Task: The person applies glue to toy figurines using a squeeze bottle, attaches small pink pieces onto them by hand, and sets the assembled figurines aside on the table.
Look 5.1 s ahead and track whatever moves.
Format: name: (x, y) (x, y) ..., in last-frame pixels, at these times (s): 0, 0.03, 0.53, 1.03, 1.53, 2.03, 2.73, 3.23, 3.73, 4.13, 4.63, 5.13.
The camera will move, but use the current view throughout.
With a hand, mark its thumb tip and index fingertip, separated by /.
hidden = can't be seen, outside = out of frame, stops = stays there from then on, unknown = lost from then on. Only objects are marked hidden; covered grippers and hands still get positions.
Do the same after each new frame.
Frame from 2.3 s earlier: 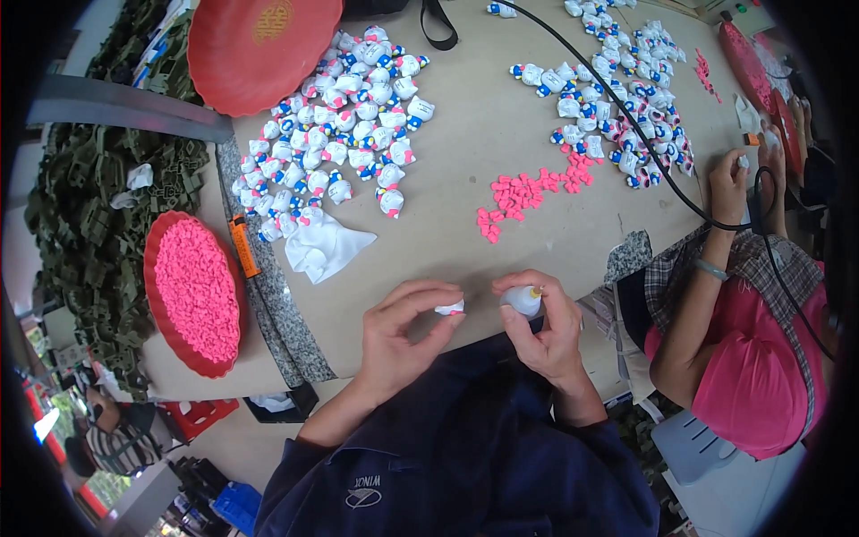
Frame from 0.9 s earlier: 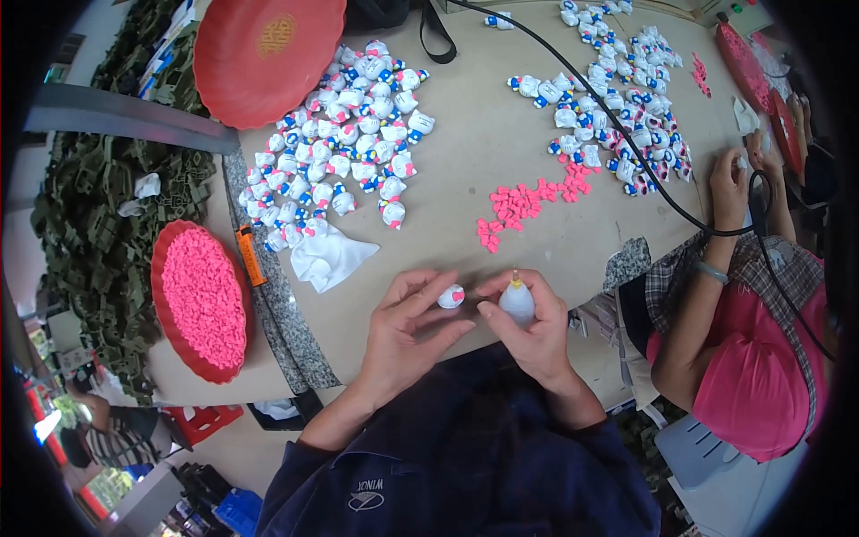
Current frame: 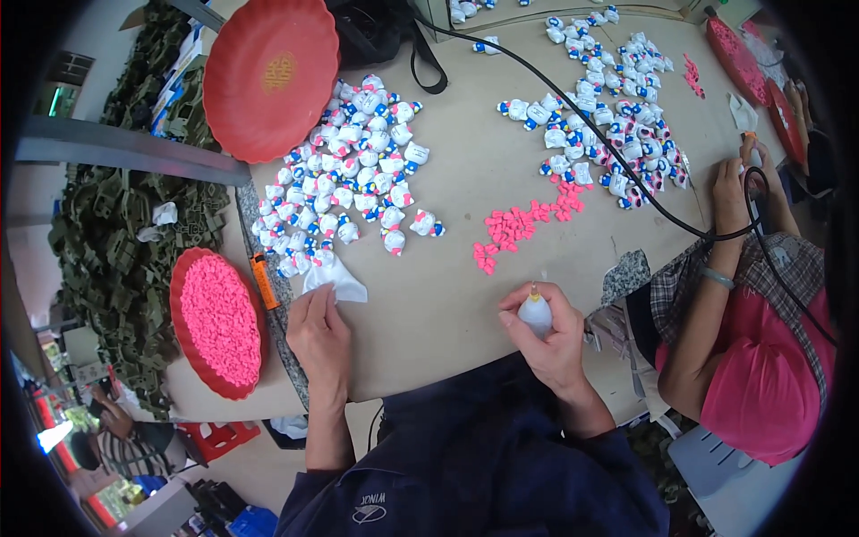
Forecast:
translucent glue squeeze bottle: (534, 313) (536, 313) (557, 318) (573, 316) (532, 337) (530, 337) (528, 335) (533, 333) (525, 308) (460, 294) stops
white and blue cat figurine: (556, 165) (556, 165) (556, 165) (491, 258) (450, 304) (452, 303) (454, 302) (452, 300) (444, 311) (429, 329) (446, 335) (462, 337)
small pink bow piece: hidden hidden hidden hidden hidden hidden hidden hidden hidden hidden (485, 314) (472, 336)
left hand: (330, 305)/(325, 288) (329, 305)/(326, 286) (509, 198)/(505, 179) (497, 277)/(496, 232) (455, 321)/(449, 284) unknown
right hand: (507, 315)/(516, 297) (507, 315)/(517, 296) (524, 319)/(537, 296) (544, 323)/(560, 290) (513, 346)/(526, 307) unknown

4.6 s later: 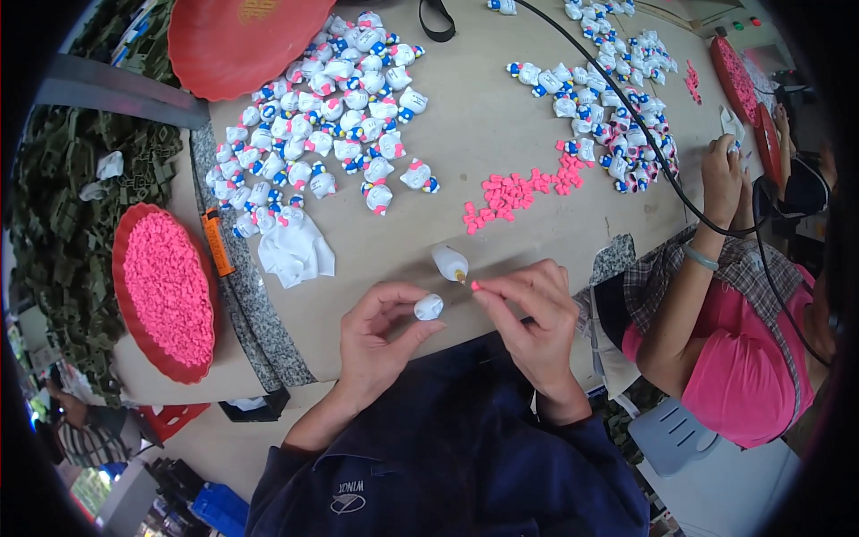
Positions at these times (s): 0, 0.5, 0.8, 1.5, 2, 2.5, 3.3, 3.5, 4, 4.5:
translucent glue squeeze bottle: (450, 263) (450, 263) (450, 263) (450, 263) (450, 263) (452, 263) (508, 264) (508, 263) (510, 265) (529, 270)
white and blue cat figurine: (428, 307) (448, 310) (454, 313) (451, 308) (435, 297) (367, 193) stops
white and blue cat figurine: (525, 72) (525, 72) (525, 72) (525, 72) (525, 72) (525, 72) (525, 72) (517, 89) (497, 131) (445, 224)
small pink bow piece: (475, 286) (460, 310) (465, 313) (459, 316) (442, 302) hidden hidden hidden hidden hidden
left hand: (437, 324)/(423, 292) (448, 321)/(439, 303) (451, 325)/(446, 306) (448, 323)/(453, 290) (429, 307)/(429, 272) (346, 223)/(344, 216) (451, 168)/(462, 138) (539, 111)/(560, 80) (492, 165)/(517, 136) (440, 253)/(465, 221)
right hand: (484, 292)/(488, 279) (465, 321)/(467, 307) (472, 320)/(476, 304) (465, 319)/(470, 308) (456, 311)/(465, 298) (447, 278)/(464, 244) (497, 270)/(514, 251) (495, 271)/(513, 250) (496, 272)/(512, 252) (507, 278)/(527, 252)

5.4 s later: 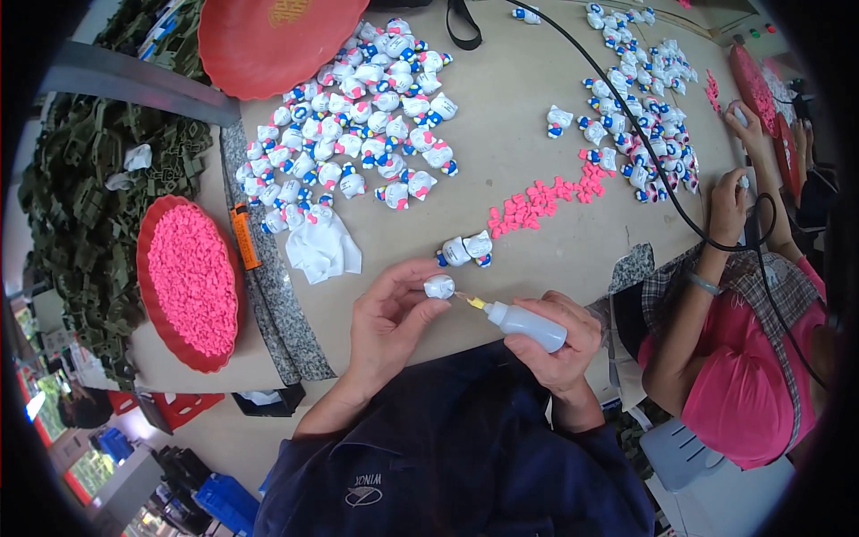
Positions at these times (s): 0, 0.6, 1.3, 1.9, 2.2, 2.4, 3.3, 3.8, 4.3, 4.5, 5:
translucent glue squeeze bottle: (526, 325) (522, 323) (522, 323) (522, 323) (534, 302) (485, 292) (468, 282) (468, 282) (468, 282) (486, 296) (533, 323)
white and blue cat figurine: (439, 286) (442, 285) (440, 285) (445, 289) (433, 296) (423, 308) (467, 322) (467, 328) (383, 231) stops
white and blue cat figurine: (454, 252) (454, 252) (454, 252) (454, 252) (454, 252) (454, 252) (454, 252) (454, 252) (454, 252) (451, 248) (447, 282)
left hand: (441, 301)/(437, 268) (444, 302)/(442, 270) (444, 303)/(439, 270) (448, 307)/(444, 272) (437, 312)/(431, 283) (429, 325)/(421, 296) (464, 339)/(466, 308) (465, 340)/(470, 315) (410, 277)/(412, 238) (447, 275)/(463, 242) (445, 299)/(448, 264)

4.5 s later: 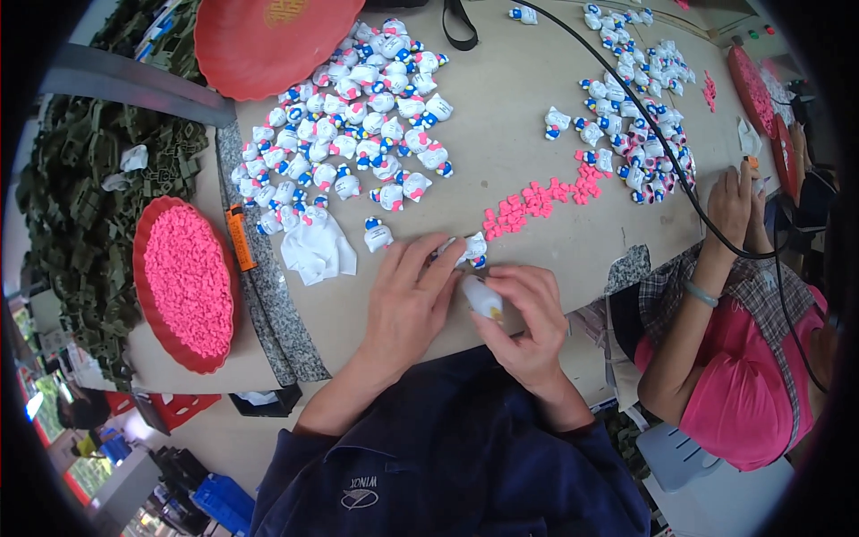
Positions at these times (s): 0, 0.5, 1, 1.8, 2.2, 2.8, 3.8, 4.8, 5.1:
translucent glue squeeze bottle: (482, 298) (529, 326) (525, 325) (477, 295) (467, 289) (467, 289) (468, 286) (533, 331) (529, 330)
white and blue cat figurine: (447, 250) (444, 285) (447, 285) (421, 289) (420, 299) (457, 330) (412, 241) (395, 222) (395, 222)
white and blue cat figurine: (474, 248) (474, 248) (474, 248) (474, 248) (474, 248) (474, 248) (474, 248) (453, 292) (455, 291)
small pink bow piece: hidden hidden hidden hidden (497, 238) (473, 325) (421, 242) hidden hidden
left hand: (444, 277)/(459, 243) (441, 300)/(444, 266) (442, 302)/(447, 268) (422, 308)/(421, 275) (420, 316)/(418, 284) (456, 345)/(446, 321) (408, 263)/(406, 239) (464, 309)/(454, 281) (468, 310)/(456, 281)
right hand: (482, 307)/(493, 280) (502, 334)/(520, 297) (501, 335)/(518, 297) (478, 306)/(488, 279) (507, 250)/(511, 237) (481, 335)/(485, 324) (463, 305)/(481, 270) (500, 343)/(523, 305) (496, 343)/(520, 302)

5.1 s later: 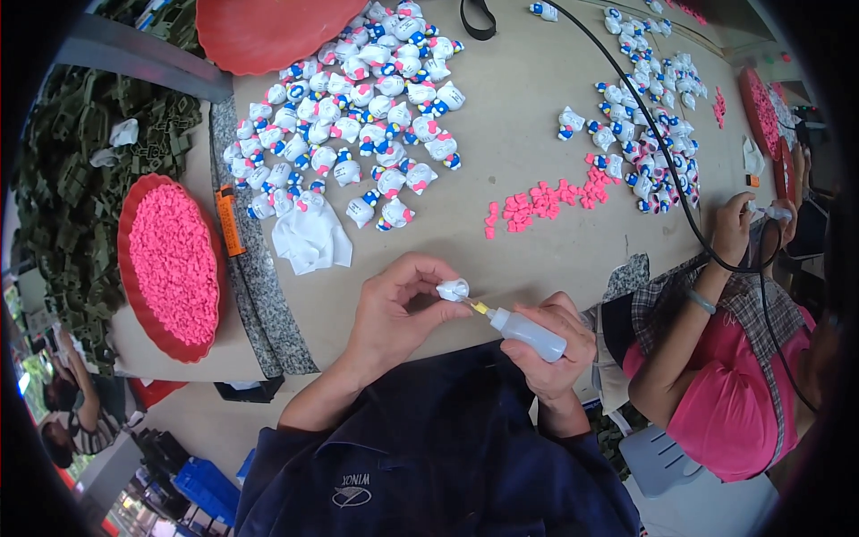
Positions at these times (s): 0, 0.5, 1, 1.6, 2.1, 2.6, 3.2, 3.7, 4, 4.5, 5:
translucent glue squeeze bottle: (528, 333) (535, 336) (541, 319) (468, 271) (468, 271) (468, 271) (468, 271) (494, 277) (558, 298) (531, 333) (518, 332)
white and blue cat figurine: (454, 289) (453, 289) (448, 291) (425, 303) (454, 313) (463, 323) (452, 314) (436, 287) (426, 269) (408, 239) (408, 239)
white and blue cat figurine: (570, 122) (570, 122) (570, 122) (570, 122) (570, 122) (570, 122) (570, 122) (570, 122) (570, 119) (444, 285) (443, 286)
small pink bow piece: hidden hidden hidden hidden (475, 325) (473, 328) (459, 318) hidden hidden hidden hidden
left hand: (465, 309)/(454, 278) (465, 308)/(455, 278) (457, 311)/(447, 279) (428, 322)/(420, 289) (446, 330)/(453, 300) (453, 332)/(467, 309) (443, 317)/(454, 295) (487, 193)/(495, 167) (572, 130)/(573, 105) (444, 303)/(448, 267) (443, 305)/(446, 270)
right hand: (493, 344)/(519, 304) (499, 347)/(524, 307) (508, 329)/(531, 293) (502, 267)/(510, 247) (485, 322)/(494, 309) (482, 327)/(483, 317) (473, 318)/(478, 308) (480, 288)/(503, 259) (527, 299)/(558, 271) (500, 341)/(524, 303) (495, 342)/(513, 305)

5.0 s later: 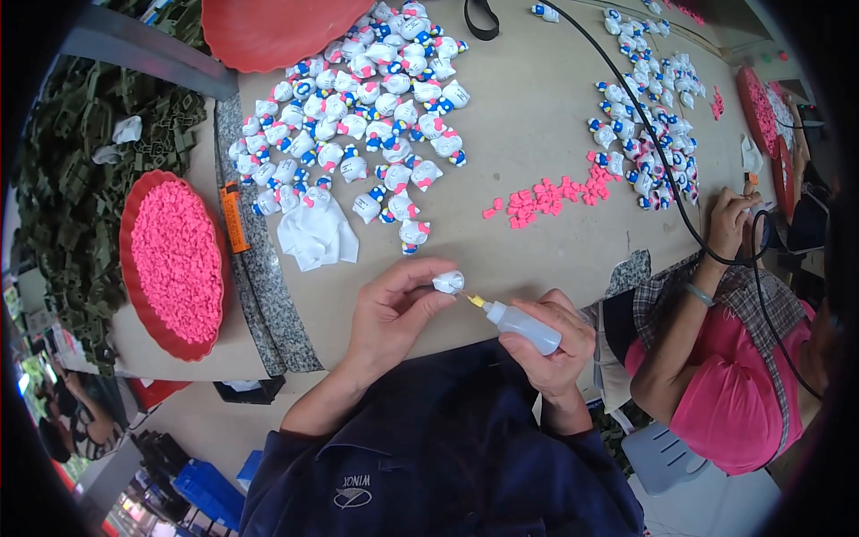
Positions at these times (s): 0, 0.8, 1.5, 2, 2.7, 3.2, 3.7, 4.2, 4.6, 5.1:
translucent glue squeeze bottle: (523, 326) (535, 320) (471, 256) (471, 256) (471, 256) (483, 272) (421, 306) (476, 312) (509, 310) (506, 308)
white wiping cloth: (317, 234) (317, 234) (317, 234) (317, 234) (317, 234) (325, 231) (371, 268) (289, 254) (300, 255) (303, 250)
white and blue cat figurine: (448, 282) (445, 282) (432, 295) (461, 312) (448, 291) (451, 230) stops
small pink bow piece: hidden hidden hidden (474, 321) (457, 295) hidden hidden hidden hidden hidden
left hand: (448, 301)/(451, 266) (445, 300)/(448, 265) (434, 311)/(434, 276) (456, 327)/(458, 294) (444, 304)/(442, 277) (345, 239)/(331, 224) (356, 288)/(355, 261) (280, 276)/(270, 257) (400, 259)/(405, 240) (318, 258)/(307, 239)
right hand: (500, 337)/(517, 300) (503, 330)/(524, 295) (510, 232)/(505, 214) (486, 321)/(495, 300) (480, 309)/(490, 297) (479, 282)/(493, 251) (420, 320)/(419, 284) (473, 326)/(466, 298) (506, 321)/(493, 292) (503, 319)/(488, 291)

